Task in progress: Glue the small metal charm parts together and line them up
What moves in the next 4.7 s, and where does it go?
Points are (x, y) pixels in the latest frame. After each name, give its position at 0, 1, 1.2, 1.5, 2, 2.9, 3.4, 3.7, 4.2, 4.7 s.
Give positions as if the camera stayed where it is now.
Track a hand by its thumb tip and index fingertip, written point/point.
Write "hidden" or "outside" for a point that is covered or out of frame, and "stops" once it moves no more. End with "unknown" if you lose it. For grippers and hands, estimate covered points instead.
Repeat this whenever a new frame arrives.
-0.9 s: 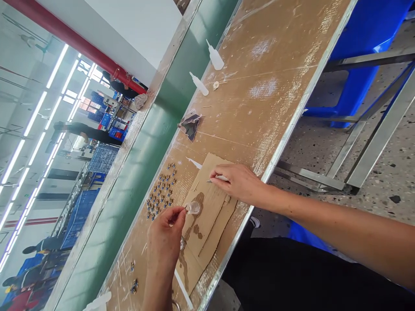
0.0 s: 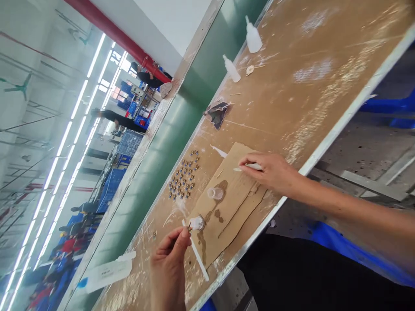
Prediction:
white-handled pointed tool: (251, 167) (256, 168) (257, 168) (258, 168) (256, 169) (255, 169) (253, 170) (247, 175) (243, 184) (235, 194)
small gold metal charm: (189, 228) (186, 269) (187, 265) (188, 265) (188, 263) (190, 265) (192, 261) (188, 261) (196, 310) outside
left hand: (189, 232)/(185, 229) (185, 274)/(183, 275) (187, 267)/(187, 271) (187, 266)/(187, 270) (188, 265)/(188, 268) (190, 264)/(191, 269) (188, 265)/(193, 267) (187, 263)/(190, 267) outside outside

